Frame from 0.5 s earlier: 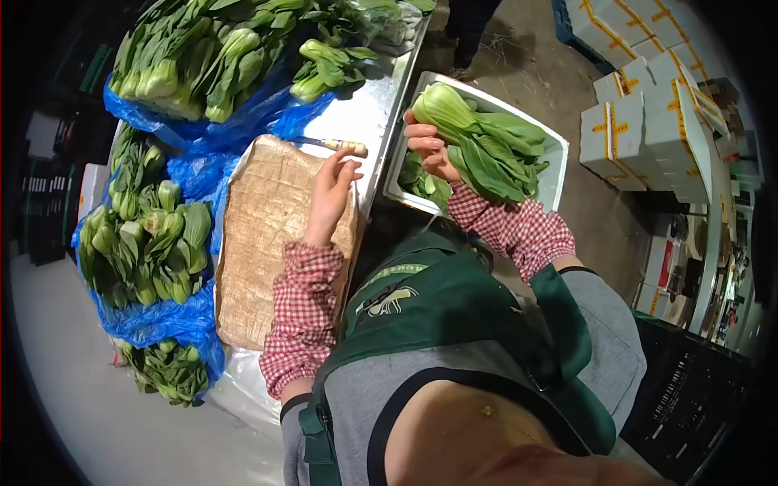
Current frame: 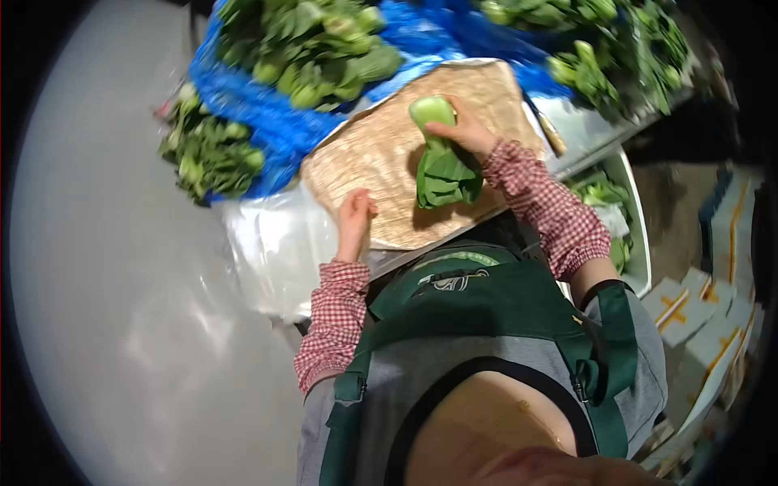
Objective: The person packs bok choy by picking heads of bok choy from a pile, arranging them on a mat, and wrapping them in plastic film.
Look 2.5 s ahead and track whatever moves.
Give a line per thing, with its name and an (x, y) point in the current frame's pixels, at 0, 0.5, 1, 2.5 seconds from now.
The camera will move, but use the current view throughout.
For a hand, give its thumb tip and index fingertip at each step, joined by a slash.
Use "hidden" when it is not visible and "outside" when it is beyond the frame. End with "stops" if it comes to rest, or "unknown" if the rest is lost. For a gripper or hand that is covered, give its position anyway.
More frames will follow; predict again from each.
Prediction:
head of bok choy: (442, 156) (362, 150) (371, 136) (371, 136)
head of bok choy: hidden outside (240, 1) (470, 24)
left hand: (366, 197)/(370, 191) (373, 216)/(374, 206) (278, 141)/(281, 132) (456, 36)/(477, 42)
right hand: (429, 119)/(427, 103) (358, 139)/(370, 99) outside (563, 174)/(563, 176)

